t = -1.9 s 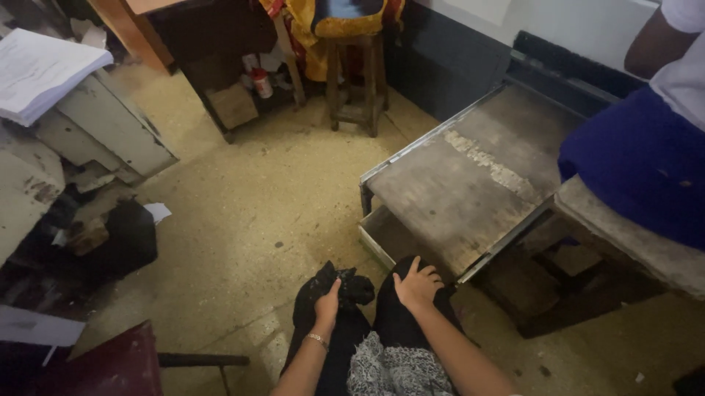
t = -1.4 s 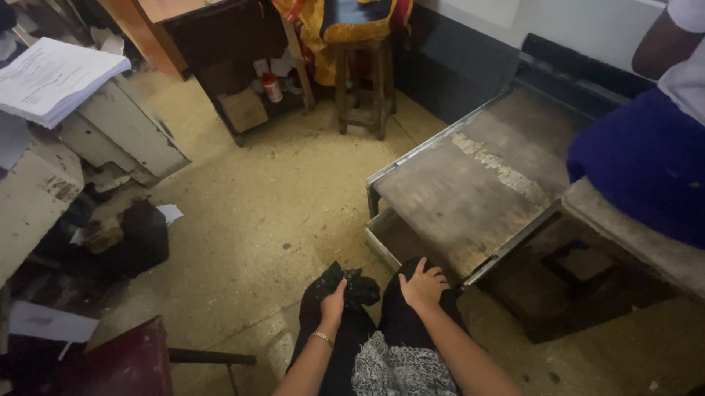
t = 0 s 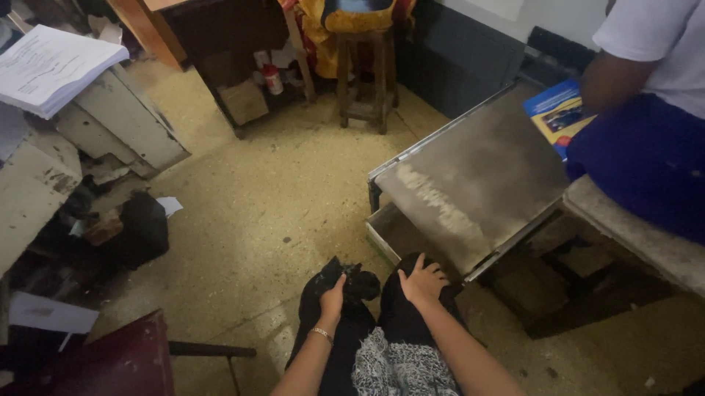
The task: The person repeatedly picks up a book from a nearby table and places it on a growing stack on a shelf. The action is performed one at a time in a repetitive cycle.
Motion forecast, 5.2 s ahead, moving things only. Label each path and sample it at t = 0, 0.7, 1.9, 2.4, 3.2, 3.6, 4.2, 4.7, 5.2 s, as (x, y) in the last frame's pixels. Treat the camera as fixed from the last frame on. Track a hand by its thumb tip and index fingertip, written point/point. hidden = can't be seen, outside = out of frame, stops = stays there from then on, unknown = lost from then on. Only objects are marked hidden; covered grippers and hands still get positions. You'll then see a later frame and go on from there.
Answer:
black cloth: (350, 283) (307, 314) outside outside outside outside outside (229, 382) (314, 316)
blue and yellow book: (560, 116) (560, 116) (186, 360) (173, 386) outside outside outside outside hidden
left hand: (349, 275)/(338, 287) (305, 302)/(299, 326) outside outside outside outside outside (234, 362)/(230, 351) (305, 301)/(314, 330)
right hand: (400, 270)/(425, 255) (420, 268)/(444, 240) (240, 312)/(230, 246) (245, 330)/(238, 326) outside outside (281, 340)/(280, 315) (312, 315)/(316, 286) (376, 285)/(385, 265)

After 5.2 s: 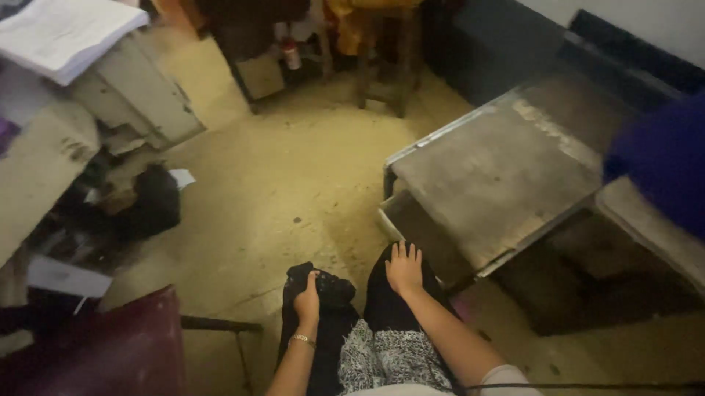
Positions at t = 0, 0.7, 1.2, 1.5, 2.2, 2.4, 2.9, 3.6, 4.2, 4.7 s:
black cloth: (323, 286) (362, 273) (363, 272) (362, 273) (361, 272) (360, 272) (360, 273) (360, 272) (355, 277) (306, 305)
blue and yellow book: hidden hidden hidden hidden hidden hidden hidden hidden (548, 143) (465, 191)
left hand: (315, 270)/(322, 299) (360, 254)/(351, 268) (360, 254)/(351, 265) (357, 255)/(348, 267) (356, 256)/(348, 265) (356, 254)/(348, 268) (355, 253)/(347, 266) (357, 251)/(348, 265) (348, 253)/(339, 268) (296, 287)/(293, 301)
right hand: (385, 261)/(396, 242) (427, 262)/(445, 250) (426, 262)/(444, 249) (425, 261)/(443, 249) (424, 261)/(441, 248) (424, 261)/(441, 249) (424, 260)/(440, 247) (424, 259)/(440, 247) (413, 256)/(430, 244) (448, 231)/(448, 214)

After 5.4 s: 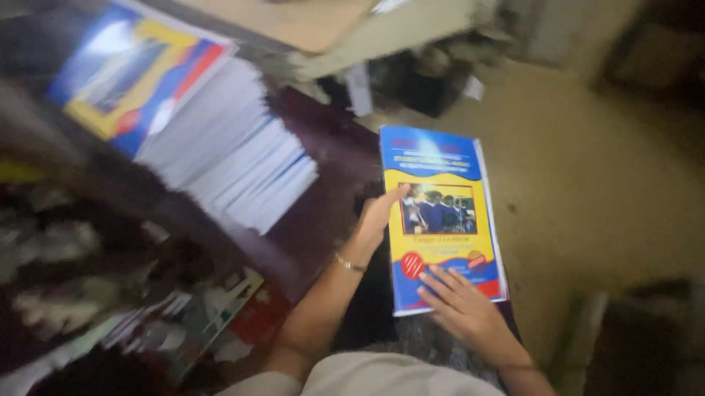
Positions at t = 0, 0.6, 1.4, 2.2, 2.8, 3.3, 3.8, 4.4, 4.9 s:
black cloth: (371, 206) (303, 241) (121, 158) (153, 173) (371, 238) (442, 267) (503, 291) (522, 314) (519, 311)
blue and yellow book: (441, 220) (407, 226) outside (168, 62) (167, 65) hidden hidden hidden hidden
left hand: (408, 189)/(410, 190) (350, 246)/(352, 240) (150, 157)/(113, 117) (182, 142)/(162, 144) (343, 202)/(360, 214) unknown
right hand: (428, 314)/(419, 292) (453, 233)/(461, 222) (249, 19)/outside (234, 61)/(248, 49) (428, 234)/(420, 222) (469, 292)/(500, 271) (547, 346)/(586, 352) (568, 376)/(609, 389) (563, 369)/(607, 381)

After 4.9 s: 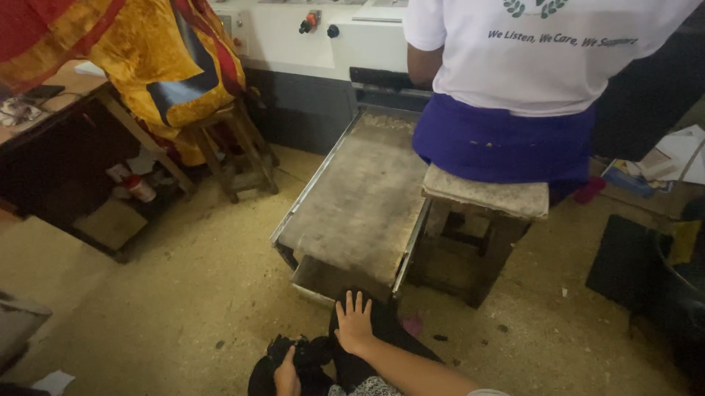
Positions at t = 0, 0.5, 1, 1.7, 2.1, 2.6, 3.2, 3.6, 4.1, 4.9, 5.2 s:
black cloth: (300, 355) (297, 359) (296, 359) (296, 359) (296, 358) (297, 358) (294, 371) outside outside outside outside
blue and yellow book: hidden hidden hidden hidden hidden (383, 105) (383, 105) (346, 251) outside outside outside
left hand: (292, 342)/(300, 365) (291, 347)/(296, 360) (290, 347)/(297, 356) (291, 347)/(298, 357) (291, 349)/(291, 371) (293, 348)/(298, 360) (288, 360)/(296, 373) outside outside outside outside
right hand: (332, 331)/(337, 301) (331, 333)/(334, 304) (330, 334)/(334, 305) (329, 333)/(333, 304) (330, 333)/(333, 304) (331, 332)/(334, 304) (332, 315)/(335, 293) (370, 299)/(348, 280) (277, 371)/(260, 378) outside outside

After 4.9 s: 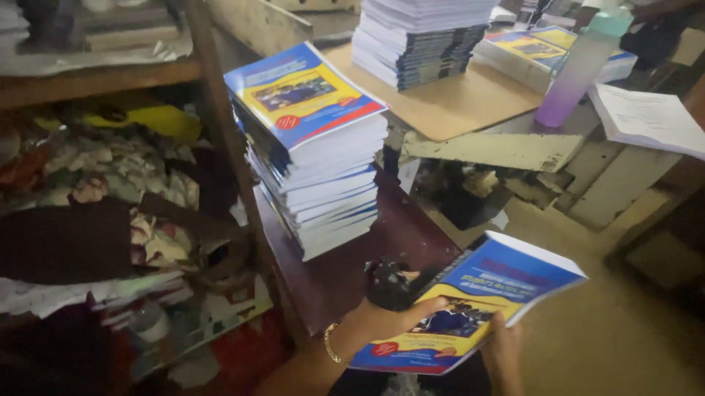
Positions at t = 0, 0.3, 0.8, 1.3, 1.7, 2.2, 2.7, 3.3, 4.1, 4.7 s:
black cloth: (393, 284) (396, 251) (381, 284) (336, 302) (316, 203) (299, 285) (315, 295) (441, 352) outside outside
blue and yellow book: (468, 308) (462, 308) (471, 307) (470, 252) (389, 106) (312, 93) (307, 94) (307, 94) hidden hidden
left hand: (447, 299)/(452, 285) (439, 257)/(444, 246) (415, 283)/(405, 251) (379, 299)/(381, 286) (347, 181)/(353, 177) (293, 253)/(308, 260) (312, 261)/(342, 285) (432, 344)/(440, 324) outside outside
right hand: (498, 313)/(496, 304) (508, 315)/(506, 302) (514, 325)/(516, 319) (480, 346)/(470, 326) (461, 216)/(471, 207) (367, 124)/(369, 120) (392, 133)/(416, 126) (460, 381)/(473, 370) outside outside

